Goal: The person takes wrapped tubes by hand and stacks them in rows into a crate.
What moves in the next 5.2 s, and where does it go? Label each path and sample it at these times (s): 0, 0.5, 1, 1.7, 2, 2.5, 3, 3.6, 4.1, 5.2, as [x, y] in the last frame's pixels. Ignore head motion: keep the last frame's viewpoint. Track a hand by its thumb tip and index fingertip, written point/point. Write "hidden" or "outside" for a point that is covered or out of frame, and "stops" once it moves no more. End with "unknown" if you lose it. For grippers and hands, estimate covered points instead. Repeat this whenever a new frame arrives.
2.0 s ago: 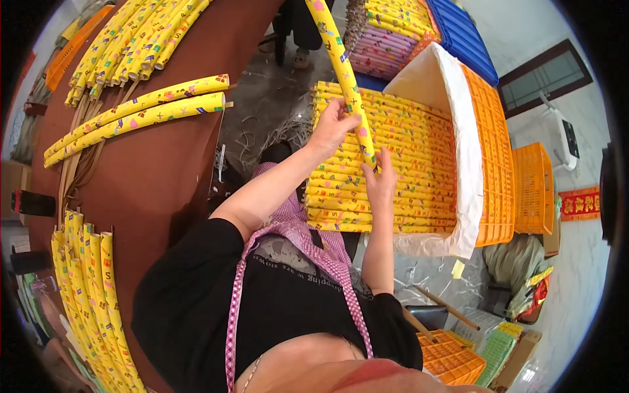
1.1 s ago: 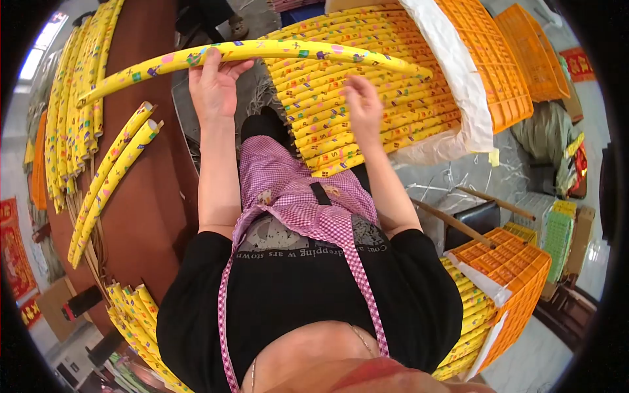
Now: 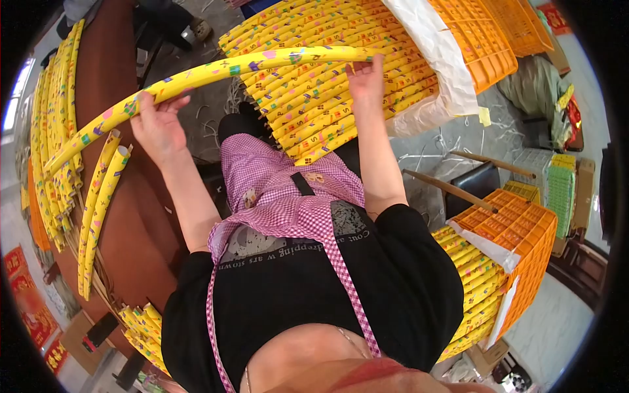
yellow patterned wrapped tube: [211, 72] [183, 83] [211, 79] [259, 81] [303, 90] [327, 101] [341, 102] [328, 105] [328, 103] [324, 92]
left hand: [145, 93]/[150, 88] [194, 81]/[189, 78] [165, 94]/[174, 91] [148, 114]/[152, 108] [201, 129]/[201, 122] [259, 139]/[260, 129] [287, 136]/[286, 124] [270, 134]/[273, 127] [262, 137]/[264, 130] [251, 113]/[265, 111]
right hand: [381, 55]/[368, 54] [336, 60]/[311, 61] [351, 65]/[336, 63] [382, 71]/[368, 66] [378, 73]/[372, 71] [381, 73]/[378, 68] [340, 107]/[345, 93] [317, 118]/[311, 110] [315, 120]/[310, 110] [325, 126]/[324, 116]

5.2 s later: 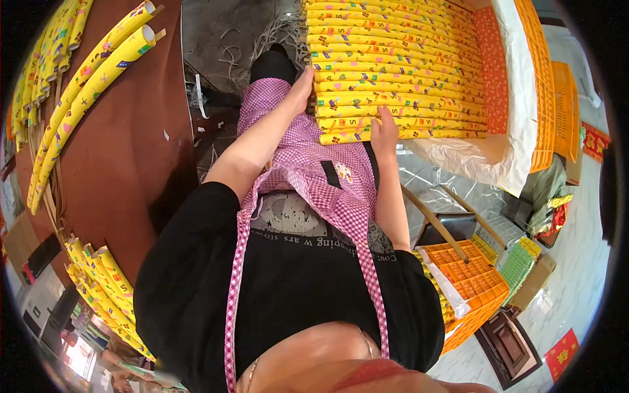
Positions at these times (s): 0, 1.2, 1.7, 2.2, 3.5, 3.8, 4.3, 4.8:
yellow patterned wrapped tube: hidden hidden hidden hidden outside outside [334, 9] [358, 38]
left hand: [312, 65]/[324, 70] [289, 74]/[296, 76] outside unknown
right hand: [376, 119]/[380, 108] [512, 279]/[493, 282] [515, 349]/[501, 355] [506, 369]/[490, 376] [427, 68]/[409, 55] [434, 83]/[423, 71] [441, 95]/[435, 81] [449, 100]/[443, 87]

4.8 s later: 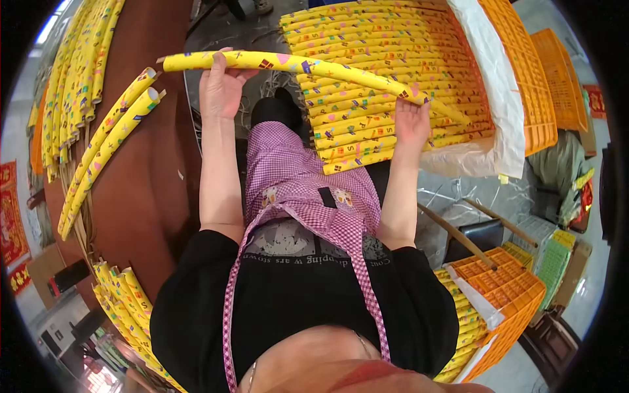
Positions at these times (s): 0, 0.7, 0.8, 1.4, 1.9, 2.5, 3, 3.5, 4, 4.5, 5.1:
yellow patterned wrapped tube: [320, 68] [337, 77] [339, 78] [359, 86] [310, 82] [313, 85] [320, 91] [339, 97] [362, 98] [377, 105] [386, 104]
left hand: [222, 57]/[229, 50] [220, 69]/[221, 62] [219, 72]/[220, 64] [208, 80]/[215, 75] [197, 85]/[217, 75] [188, 90]/[208, 76] [186, 100]/[206, 80] [202, 99]/[208, 90] [233, 115]/[240, 108] [279, 124]/[284, 116] [313, 117]/[315, 113]
right hand: [429, 103]/[421, 92] [427, 102]/[418, 91] [426, 102]/[418, 92] [420, 102]/[414, 93] [423, 105]/[414, 94] [430, 115]/[423, 106] [429, 118]/[424, 105] [432, 118]/[425, 107] [440, 106]/[434, 97] [432, 96]/[424, 89] [439, 93]/[436, 91]

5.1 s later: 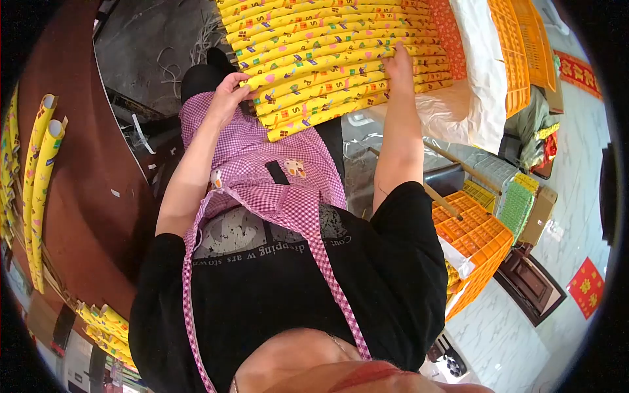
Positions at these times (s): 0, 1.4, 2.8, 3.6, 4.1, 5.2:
yellow patterned wrapped tube: hidden hidden hidden outside outside [286, 32]
left hand: [249, 84]/[251, 78] [228, 91]/[229, 85] unknown
right hand: [398, 43]/[393, 40] [299, 80]/[294, 69] [313, 95]/[308, 87] [330, 34]/[302, 29] [355, 38]/[335, 38] [393, 60]/[387, 52]

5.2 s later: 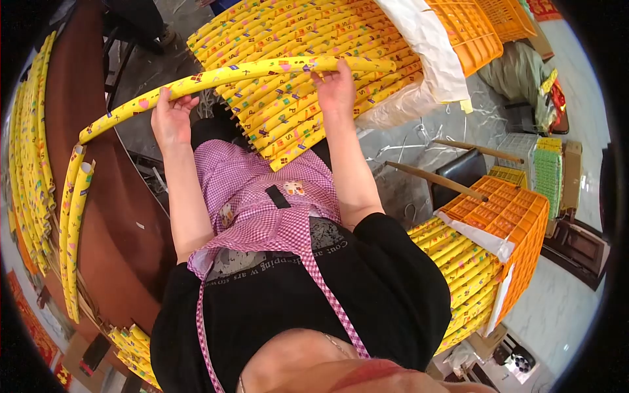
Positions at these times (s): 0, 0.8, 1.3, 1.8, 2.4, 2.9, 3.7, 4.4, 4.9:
yellow patterned wrapped tube: [241, 71] [221, 80] [224, 85] [256, 90] [292, 72] [304, 68] [298, 66] hidden hidden
yellow patterned wrapped tube: hidden hidden hidden hidden hidden hidden hidden outside [105, 2]
left hand: [164, 90]/[173, 87] [198, 84]/[204, 82] [139, 112]/[148, 109] [151, 138]/[152, 131] [208, 129]/[209, 119] [237, 112]/[235, 103] [245, 123]/[241, 114] outside outside
right hand: [341, 61]/[335, 56] [317, 68]/[299, 66] [330, 69]/[317, 67] [337, 66]/[327, 64] [341, 53]/[336, 50] [355, 44]/[351, 43] [293, 87]/[290, 83] [301, 104]/[297, 99] [308, 79]/[304, 67]

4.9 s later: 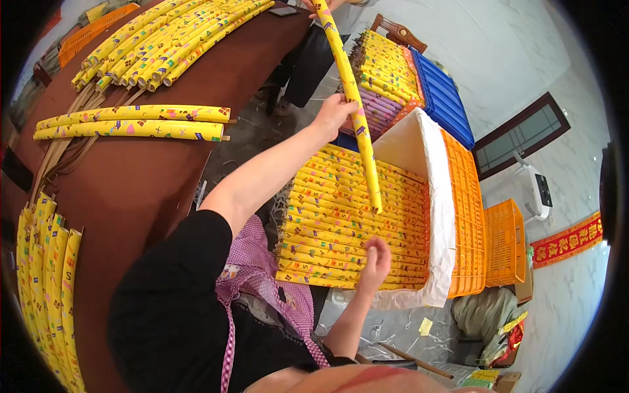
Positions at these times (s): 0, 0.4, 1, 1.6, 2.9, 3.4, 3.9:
yellow patterned wrapped tube: [349, 84] [351, 92] [344, 107] [333, 136] [331, 190] [341, 208] [343, 216]
left hand: [358, 103]/[359, 102] [367, 160]/[362, 154] [350, 127]/[353, 133] [342, 143]/[345, 141] [263, 130]/[266, 129] [259, 148]/[264, 149] [245, 155]/[251, 152]
right hand: [372, 248]/[375, 241] [363, 217]/[376, 208] [365, 230]/[371, 219] [360, 218]/[362, 209] [379, 229]/[371, 223] [383, 231]/[377, 226] [376, 232]/[369, 230]

